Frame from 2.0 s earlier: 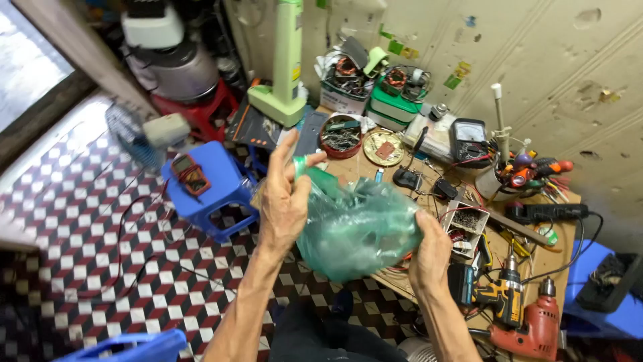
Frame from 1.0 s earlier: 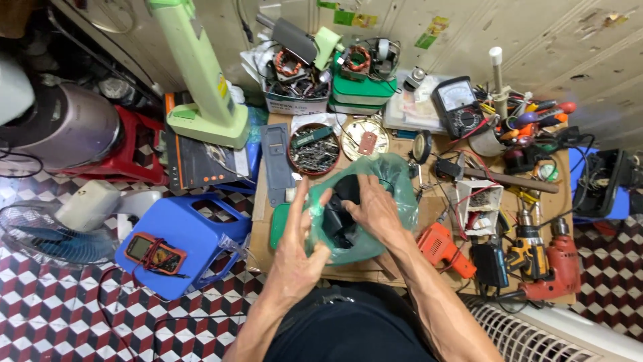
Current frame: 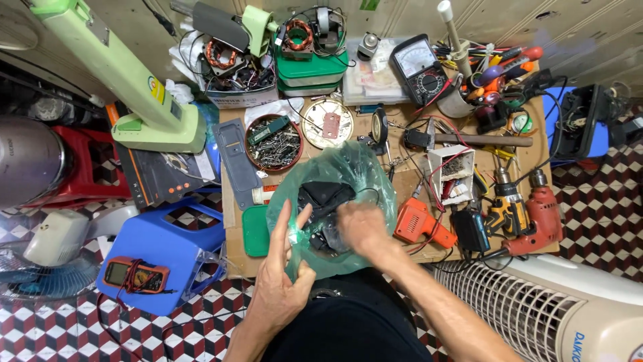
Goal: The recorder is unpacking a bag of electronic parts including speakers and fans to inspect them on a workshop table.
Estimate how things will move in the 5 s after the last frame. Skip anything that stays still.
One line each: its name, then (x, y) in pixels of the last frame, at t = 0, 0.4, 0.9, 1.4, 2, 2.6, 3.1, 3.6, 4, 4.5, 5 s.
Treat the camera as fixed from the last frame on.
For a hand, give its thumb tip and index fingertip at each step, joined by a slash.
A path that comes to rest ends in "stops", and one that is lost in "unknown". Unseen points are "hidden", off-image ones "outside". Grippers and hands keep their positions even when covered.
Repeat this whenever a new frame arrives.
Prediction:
green plastic bag: (332, 209) (342, 206) (339, 203) (337, 206) (335, 206) (367, 202) stops
black fan with grille and plug: hidden hidden hidden hidden (411, 168) (431, 179) (412, 174) (395, 180) (394, 182) (431, 173) (426, 171)
left hand: (304, 268)/(284, 200) (307, 266)/(291, 197) (308, 246)/(285, 176) (312, 226)/(289, 158) (296, 209)/(284, 154) (437, 235)/(424, 150) (421, 202)/(381, 159) (362, 188)/(404, 183) (363, 187)/(400, 183) (411, 172)/(425, 183) (428, 170)/(405, 177)
right hand: (338, 223)/(344, 218) (413, 182)/(408, 147) (352, 202)/(352, 181) (364, 176)/(365, 160) (450, 184)/(443, 160) (471, 188)/(457, 164) (534, 161)/(510, 149) (479, 174)/(464, 169) (472, 179)/(458, 172) (442, 198)/(432, 192) (441, 248)/(424, 239)

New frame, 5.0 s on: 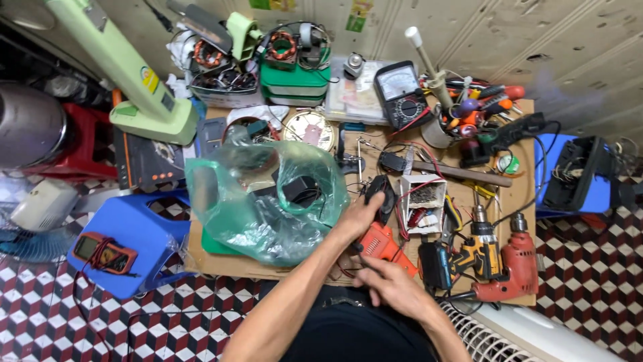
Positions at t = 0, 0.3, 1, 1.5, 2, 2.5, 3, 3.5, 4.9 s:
green plastic bag: (266, 201) (266, 201) (266, 201) (256, 198) (262, 198) (256, 206) (262, 208) (271, 210) (232, 219)
black desktop speaker: hidden hidden hidden hidden hidden (287, 185) (293, 191) (299, 197) (298, 195)
black desktop speaker: hidden hidden hidden hidden hidden (222, 195) (236, 189) hidden (212, 197)
black cable with plug: hidden hidden (365, 105) (443, 163) hidden hidden hidden hidden hidden
left hand: (380, 195)/(363, 199) (367, 255)/(367, 231) (344, 125)/(354, 115) (277, 186)/(282, 184) (314, 254)/(314, 247) (251, 226)/(233, 187) (279, 218)/(278, 199) (273, 217)/(260, 176) (244, 223)/(228, 191)
right hand: (360, 272)/(353, 261) (445, 224)/(424, 213) (314, 162)/(315, 158) (467, 148)/(453, 145) (266, 201)/(267, 199) (312, 188)/(318, 184) (278, 175)/(286, 179) (327, 207)/(324, 174) (319, 210)/(350, 182)

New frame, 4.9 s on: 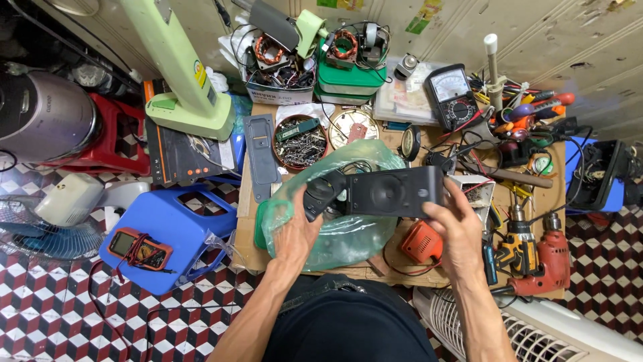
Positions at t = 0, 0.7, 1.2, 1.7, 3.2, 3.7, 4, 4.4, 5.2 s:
green plastic bag: (337, 216) (330, 224) (323, 212) stops
black desktop speaker: (394, 192) (372, 190) (351, 195) (346, 195) (344, 197) (354, 193) (346, 185) (362, 171) (424, 144)
black desktop speaker: (323, 194) (304, 212) (290, 214) stops
left hand: (322, 220)/(301, 188) (307, 236)/(288, 198) (344, 232)/(327, 209) (347, 202)/(345, 197) (347, 199)/(345, 195) (352, 211)/(333, 171) (346, 192)/(316, 169) (344, 184)/(332, 167) (282, 163)/(297, 165)
right hand: (429, 208)/(443, 181) (425, 211)/(407, 191) (405, 215)/(390, 190) (395, 219)/(378, 194) (390, 222)/(379, 195) (399, 206)/(360, 208) (405, 205)/(376, 201) (406, 199)/(371, 192) (474, 182)/(439, 157)

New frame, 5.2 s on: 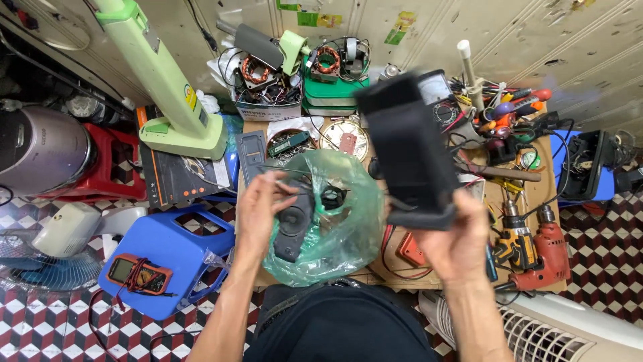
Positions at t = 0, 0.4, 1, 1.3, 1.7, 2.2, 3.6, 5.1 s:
green plastic bag: (327, 219) (327, 219) (327, 219) (314, 222) (327, 217) stops
black desktop speaker: (407, 151) (311, 223) (275, 220) (254, 209) (247, 210) (246, 216) (276, 202) (275, 229)
clear crumpled plastic bag: hidden hidden hidden hidden hidden hidden (354, 230) (356, 245)
left hand: (273, 177)/(288, 178) (266, 216)/(280, 215) (257, 221)/(262, 209) (217, 216)/(241, 213) (208, 220)/(231, 215) (207, 231)/(232, 223) (246, 206)/(261, 196) (245, 237)/(263, 221)
right hand: (456, 185)/(423, 163) (337, 238)/(328, 245) (322, 219)/(335, 198) (348, 205)/(371, 184) (341, 217)/(339, 215) (341, 196)/(354, 196) (448, 219)/(458, 215) (350, 257)/(371, 243)

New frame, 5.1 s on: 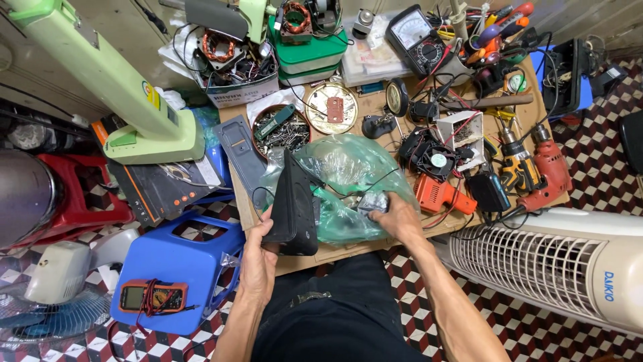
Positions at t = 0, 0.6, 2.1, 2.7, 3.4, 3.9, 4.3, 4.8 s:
black desktop speaker: (293, 206) (300, 204) (300, 200) (304, 194) (301, 191) (305, 191) stops
clear crumpled plastic bag: (373, 203) (383, 202) (340, 208) (363, 240) (406, 150) (418, 149) stops
small black electronic part: hidden hidden (332, 181) (353, 190) (435, 120) (423, 101) stops
left hand: (266, 221)/(278, 202) (276, 220)/(286, 203) (286, 212)/(287, 196) (289, 205)/(287, 192) (287, 197)/(285, 185) (293, 204)/(291, 188) stops
right hand: (370, 217)/(386, 197) (428, 210)/(412, 187) (347, 190)/(347, 170) (361, 207)/(349, 172) (429, 131)/(448, 107) (354, 189)/(351, 178) (360, 234)/(365, 216) (353, 232)/(365, 207)

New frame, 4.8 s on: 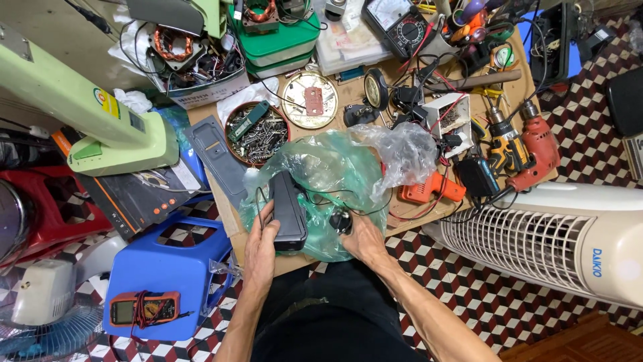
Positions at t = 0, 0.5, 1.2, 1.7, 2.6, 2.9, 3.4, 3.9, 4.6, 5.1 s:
green plastic bag: (320, 191) (320, 191) (344, 188) (337, 178) (343, 188) (337, 189) (321, 214) (338, 203) (326, 215) (311, 247)
black desktop speaker: (287, 210) (287, 211) (322, 202) (351, 173) (333, 168) (333, 168) (345, 148) (334, 184) (324, 159) hidden
black desktop speaker: hidden hidden (296, 205) (296, 205) (300, 209) (300, 203) (339, 187) (339, 187) (339, 187) hidden
clear crumpled plastic bag: (402, 154) (402, 154) (457, 93) (445, 81) (440, 100) stops
small black electronic part: (342, 221) (338, 234) (431, 136) (424, 105) hidden hidden hidden hidden hidden hidden
left hand: (272, 223)/(270, 202) (273, 222)/(271, 203) (316, 225)/(301, 204) (375, 201)/(348, 177) (286, 249)/(281, 235) (281, 254)/(271, 241) (286, 284)/(254, 258) (307, 268)/(270, 235) (300, 282)/(268, 245) (306, 258)/(301, 188)
right hand: (342, 237)/(353, 209) (342, 246)/(340, 228) (430, 143)/(433, 141) (426, 109)/(427, 105) (319, 196)/(290, 190) (322, 215)/(278, 221) (358, 186)/(355, 133) (360, 212)/(341, 152) (328, 172)/(327, 136) (313, 197)/(288, 183)

